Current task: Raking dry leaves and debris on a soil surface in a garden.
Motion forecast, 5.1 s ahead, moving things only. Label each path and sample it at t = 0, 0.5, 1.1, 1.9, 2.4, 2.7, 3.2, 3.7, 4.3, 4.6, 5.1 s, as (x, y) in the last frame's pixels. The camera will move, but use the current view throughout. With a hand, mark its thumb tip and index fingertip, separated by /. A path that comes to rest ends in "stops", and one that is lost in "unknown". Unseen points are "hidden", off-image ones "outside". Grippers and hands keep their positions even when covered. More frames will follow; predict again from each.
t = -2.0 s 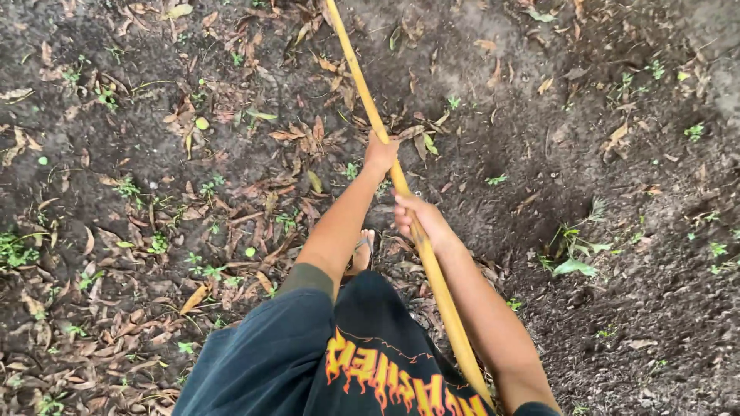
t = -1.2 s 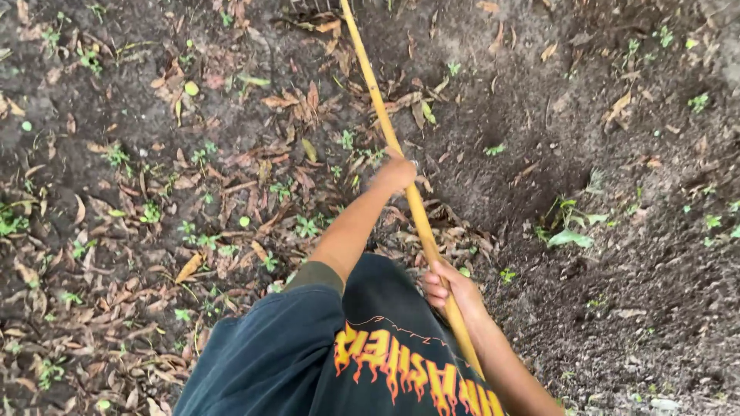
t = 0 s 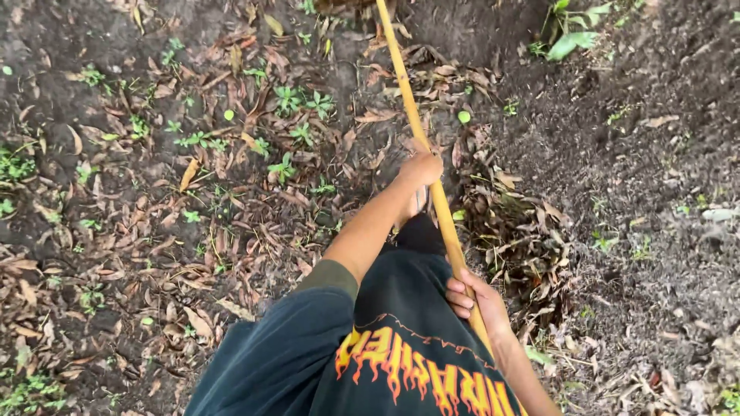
rake with a yellow bamboo handle: (421, 141) (459, 229) (509, 322) (461, 177) (449, 151) (470, 202) (526, 327) (543, 384) (556, 279) (549, 222) (542, 245)
left hand: (433, 170)/(430, 172) (473, 237)/(464, 235) (511, 316)/(483, 291) (467, 178)/(453, 185) (455, 171)/(449, 168) (472, 219)/(461, 211) (526, 329)/(513, 309) (538, 370)/(533, 372) (544, 262)/(538, 266) (541, 222)/(534, 228) (525, 250)/(519, 250)
right hand: (464, 270)/(448, 260) (507, 388)/(499, 385) outside (495, 314)/(482, 296) (486, 254)/(480, 243) (513, 330)/(508, 322) outside outside outside (577, 320)/(575, 323) (588, 363)/(578, 353)

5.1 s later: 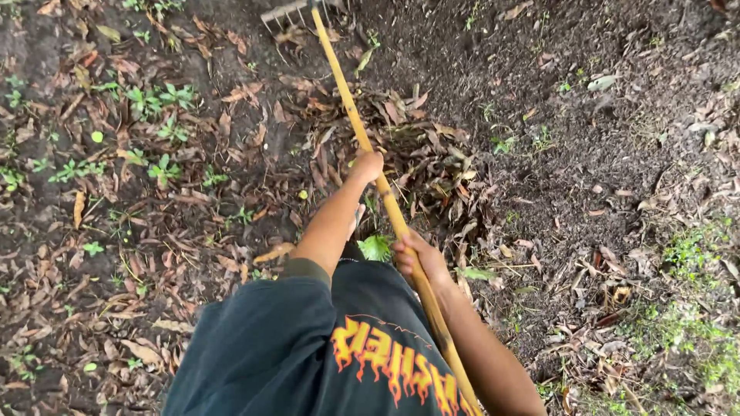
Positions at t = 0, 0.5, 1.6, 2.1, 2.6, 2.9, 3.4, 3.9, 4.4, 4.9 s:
rake with a yellow bamboo handle: (364, 143) (439, 272) (358, 281) (223, 210) (140, 100) (57, 42) outside outside outside outside
left hand: (377, 161)/(375, 164) (450, 274)/(438, 268) (384, 270)/(388, 277) (277, 215)/(280, 216) (197, 105)/(205, 112) (121, 47)/(132, 54) outside outside outside outside
right hand: (406, 234)/(401, 229) outside/(497, 403) (408, 381)/(410, 380) (276, 294)/(274, 297) (191, 150)/(192, 160) (90, 73)/(97, 86) outside outside outside outside

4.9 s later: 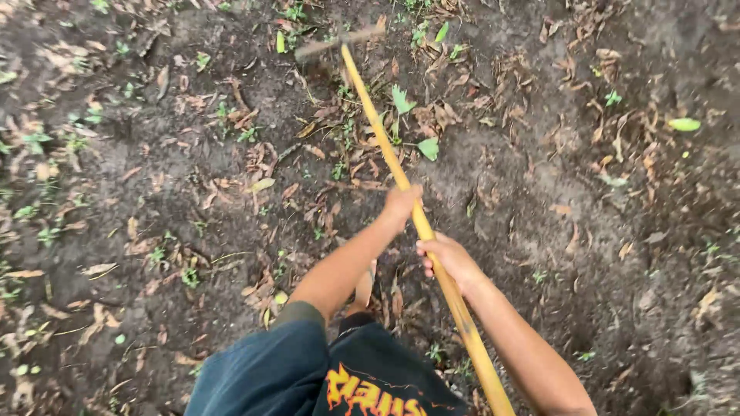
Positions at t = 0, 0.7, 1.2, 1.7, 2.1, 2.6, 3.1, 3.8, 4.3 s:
rake with a yellow bamboo handle: (399, 176) (383, 145) (417, 258) (449, 346) (486, 296) (508, 150) (494, 139) (479, 293) (461, 316)
left hand: (422, 190)/(421, 195) (404, 169)/(386, 170) (435, 269)/(416, 263) (466, 365)/(453, 355) (492, 310)/(480, 302) (514, 168)/(510, 181) (495, 168)/(487, 167) (484, 310)/(470, 301) (471, 327)/(462, 324)
right hand: (421, 248)/(421, 249) (414, 244)/(403, 242) outside outside outside (510, 206)/(506, 206) (510, 226)/(500, 229) outside outside

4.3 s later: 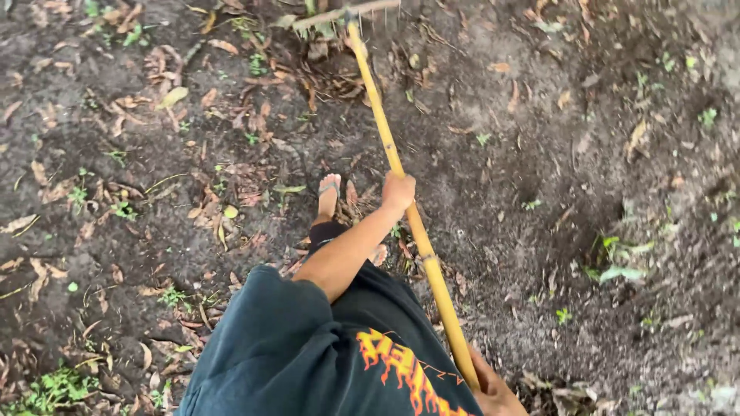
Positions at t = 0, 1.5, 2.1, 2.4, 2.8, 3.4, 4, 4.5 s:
rake with a yellow bamboo handle: (394, 162) (347, 141) (446, 230) (444, 188) (429, 32) (418, 15) (437, 159) (450, 185)
left hand: (411, 177)/(403, 179) (371, 159)/(361, 157) (462, 246)/(445, 240) (457, 204)/(439, 195) (446, 63)/(437, 66) (435, 62)/(422, 65) (446, 178)/(431, 174) (458, 212)/(452, 210)
right hand: (457, 381)/(457, 345) (444, 267)/(431, 264) (505, 393)/(499, 369) (496, 347)/(486, 321) (448, 116)/(444, 101) (433, 104)/(425, 101) (464, 332)/(453, 317) (461, 372)/(453, 351)

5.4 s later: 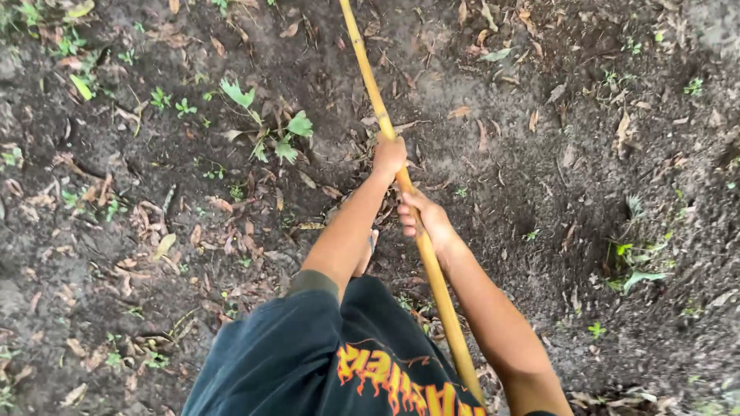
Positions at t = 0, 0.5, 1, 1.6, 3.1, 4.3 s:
rake with a yellow bamboo handle: (384, 122) (384, 151) (435, 271) (427, 303) (492, 388) (472, 253)
left hand: (399, 135)/(390, 136) (400, 166)/(383, 156) (442, 262)/(417, 251) (436, 287)/(417, 278) (505, 380)/(487, 372) (492, 263)/(467, 247)
right hand: (405, 196)/(399, 191) (440, 294)/(431, 290) outside outside outside (500, 317)/(492, 289)

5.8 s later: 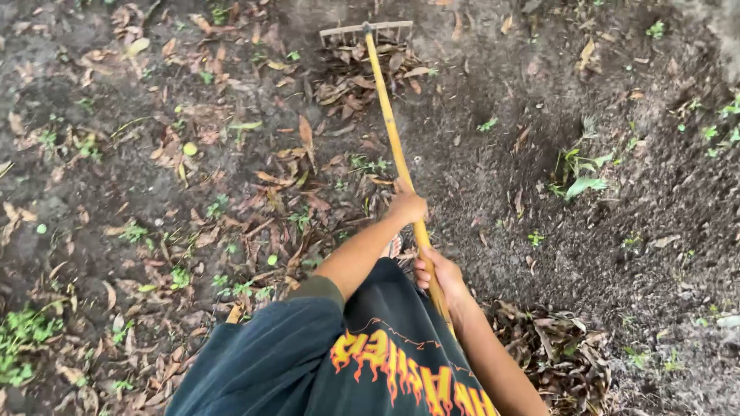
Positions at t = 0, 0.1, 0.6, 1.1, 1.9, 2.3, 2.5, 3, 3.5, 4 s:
rake with a yellow bamboo handle: (401, 166) (395, 181) (379, 227) (421, 282) (477, 391) outside outside outside outside outside
left hand: (420, 198)/(399, 184) (412, 211)/(395, 198) (402, 258)/(395, 253) (442, 301)/(412, 277) (495, 406)/(485, 397) outside outside outside outside outside
right hand: (425, 246)/(421, 253) (417, 263)/(412, 267) (403, 329)/(400, 332) (470, 399)/(463, 401) outside outside outside outside outside outside

